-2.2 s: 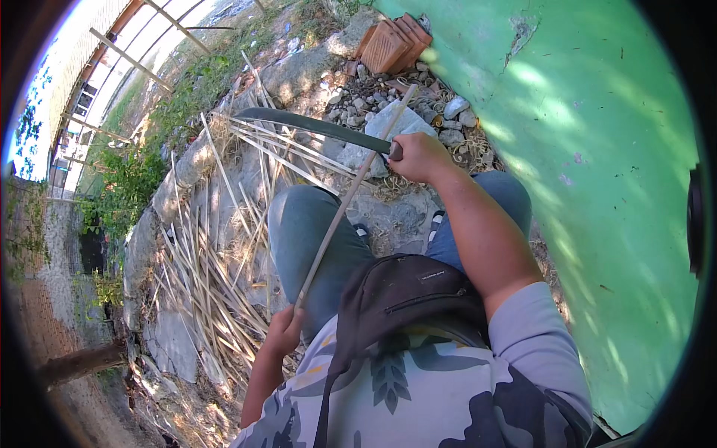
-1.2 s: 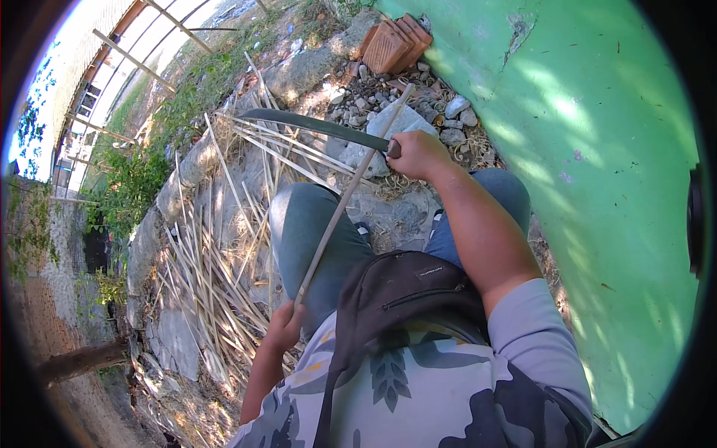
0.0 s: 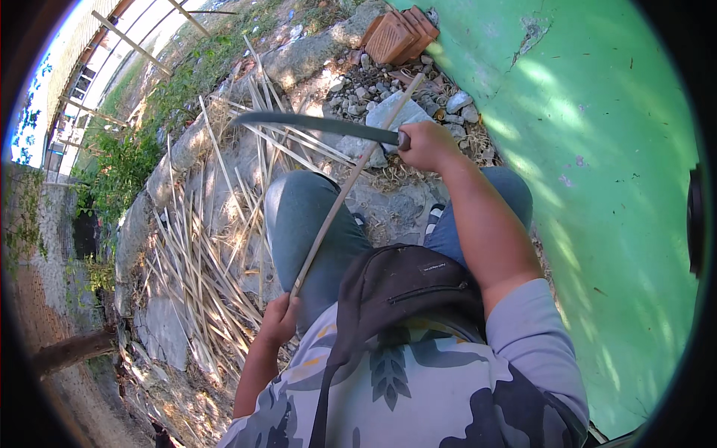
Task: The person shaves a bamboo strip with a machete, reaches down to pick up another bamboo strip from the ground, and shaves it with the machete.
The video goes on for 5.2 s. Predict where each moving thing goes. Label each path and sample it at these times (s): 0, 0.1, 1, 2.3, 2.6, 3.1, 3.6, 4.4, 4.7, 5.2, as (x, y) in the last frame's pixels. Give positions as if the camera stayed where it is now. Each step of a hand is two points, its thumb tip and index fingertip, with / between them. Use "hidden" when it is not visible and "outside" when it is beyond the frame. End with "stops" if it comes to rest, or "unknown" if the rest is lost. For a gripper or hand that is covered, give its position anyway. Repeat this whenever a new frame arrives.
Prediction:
machete: (330, 125) (359, 87) (426, 57) (592, 125) (369, 121) (283, 167) (312, 147) (306, 145) (306, 171) (315, 149)
long bamboo strip: (347, 188) (349, 190) (347, 181) (238, 196) (279, 185) (326, 152) (340, 144) (328, 163) (337, 153) (339, 158)
left hand: (296, 301)/(297, 308) (297, 298)/(298, 306) (290, 304)/(290, 313) (245, 253)/(264, 262) (279, 258)/(283, 266) (331, 250)/(314, 237) (345, 243)/(330, 230) (335, 242)/(324, 231) (338, 250)/(325, 238) (339, 250)/(327, 237)
right hand: (402, 153)/(406, 147) (405, 140)/(409, 138) (473, 106)/(477, 105) (559, 236)/(563, 237) (473, 227)/(490, 214) (381, 170)/(387, 155) (394, 160)/(398, 152) (381, 145)/(384, 137) (382, 157)/(384, 148) (396, 148)/(396, 140)

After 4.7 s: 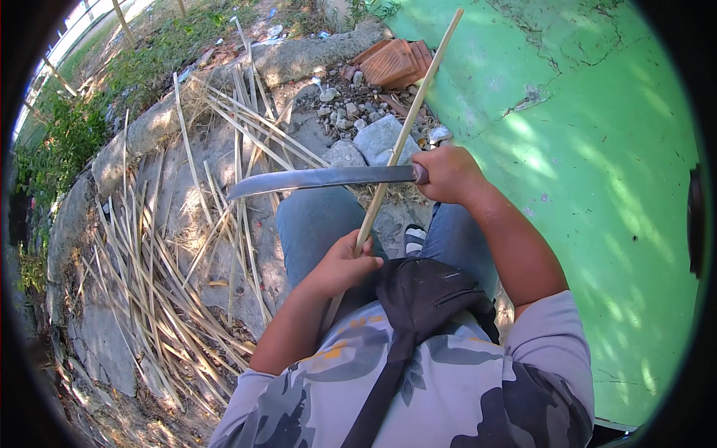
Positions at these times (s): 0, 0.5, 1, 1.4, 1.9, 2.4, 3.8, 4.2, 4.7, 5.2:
machete: (336, 176) (349, 155) (362, 119) (367, 144) (357, 191) (362, 194) (365, 143) (395, 94) (412, 83) (378, 150)
long bamboo strip: (391, 166) (391, 170) (392, 168) (398, 163) (402, 167) (403, 166) (394, 160) (391, 160) (399, 165) (408, 163)
left hand: (380, 259)/(366, 247) (383, 259)/(369, 247) (382, 261)/(368, 249) (380, 256)/(367, 249) (380, 259)/(366, 250) (380, 261)/(367, 250) (369, 262)/(358, 251) (370, 267)/(360, 251) (371, 278)/(361, 259) (371, 283)/(360, 264)
right hand: (422, 177)/(423, 169) (433, 171)/(432, 164) (438, 151)/(441, 147) (447, 169)/(452, 158) (440, 192)/(446, 180) (450, 189)/(451, 180) (446, 182)/(449, 173) (452, 155)/(453, 150) (468, 139)/(468, 133) (467, 155)/(467, 148)

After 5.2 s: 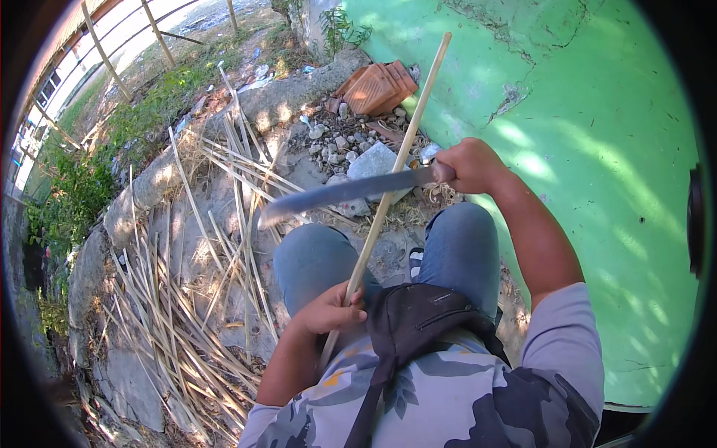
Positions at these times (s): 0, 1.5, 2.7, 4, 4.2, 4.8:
machete: (358, 188) (361, 151) (348, 228) (344, 212) (353, 198) (352, 182)
long bamboo strip: (387, 198) (377, 195) (393, 215) (387, 213) (386, 218) (382, 212)
left hand: (364, 318)/(352, 302) (360, 306)/(349, 293) (383, 296)/(367, 298) (382, 293)/(366, 292) stops
right hand: (447, 178)/(446, 170) (433, 194)/(435, 184) (430, 234)/(431, 227) (424, 234)/(426, 229) (433, 222)/(433, 217) (428, 217)/(429, 212)

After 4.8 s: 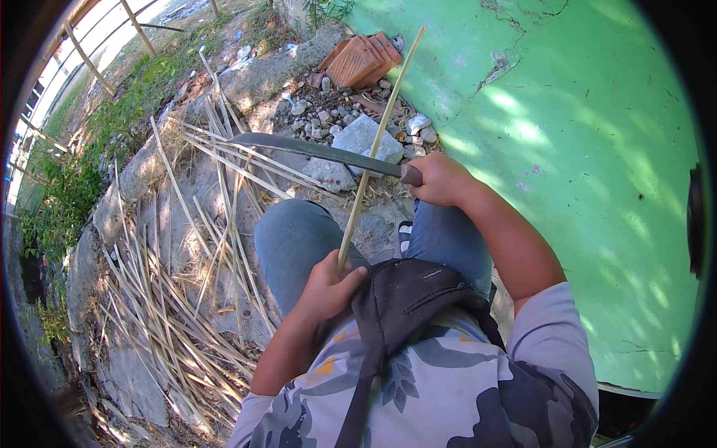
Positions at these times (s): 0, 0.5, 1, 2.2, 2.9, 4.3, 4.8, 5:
machete: (330, 153) (316, 185) (316, 193) (321, 152) (323, 137) (326, 167) (323, 172) (320, 172)
right hand: (414, 187)/(414, 182) (403, 203)/(402, 196) (407, 200)/(404, 193) (402, 194)/(398, 185) (400, 183)/(402, 171) (411, 203)/(415, 191) (404, 202)/(409, 191) (403, 202)/(407, 191)

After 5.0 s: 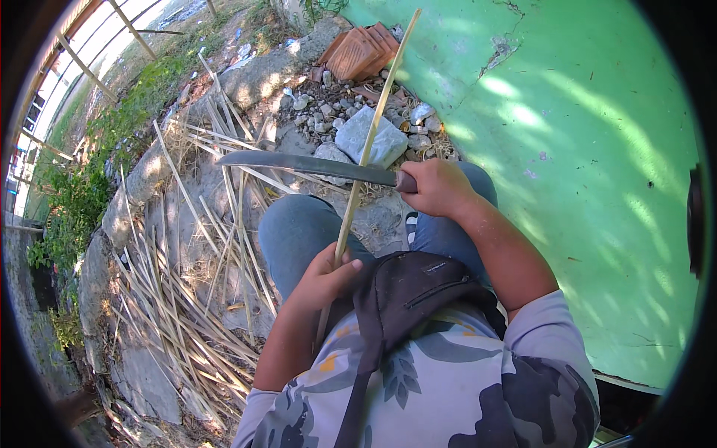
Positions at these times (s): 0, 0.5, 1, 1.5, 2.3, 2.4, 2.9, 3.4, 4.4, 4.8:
machete: (323, 166) (315, 165) (308, 195) (312, 184) (309, 179) (306, 203) (318, 215) (315, 215) (307, 211) (327, 114)
right hand: (407, 194)/(411, 183) (400, 192)/(404, 182) (397, 192)/(398, 183) (401, 194)/(404, 185) (394, 198)/(397, 190) (393, 205)/(395, 196) (404, 195)/(408, 186) (405, 192)/(408, 184) (398, 201)/(396, 193) (403, 166)/(400, 160)

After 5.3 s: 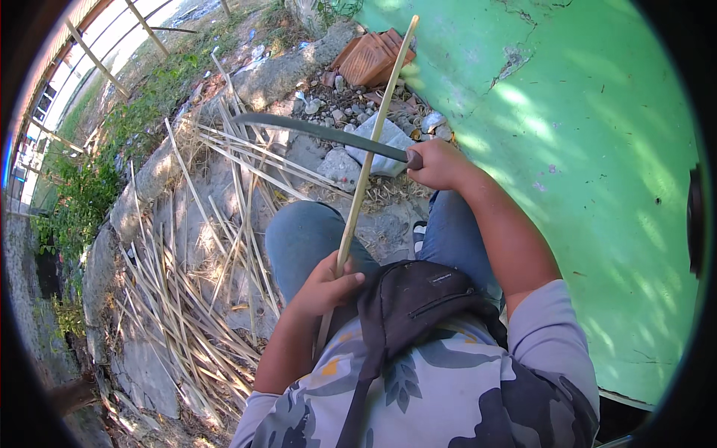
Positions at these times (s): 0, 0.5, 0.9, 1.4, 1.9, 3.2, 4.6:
machete: (334, 134) (310, 234) (322, 143) (310, 200) (314, 220) (324, 176) (316, 144)
right hand: (411, 179)/(414, 173) (401, 218)/(398, 210) (402, 192)/(401, 186) (398, 202)/(399, 196) (401, 213)/(401, 205) (409, 195)/(411, 187) (398, 182)/(397, 177)

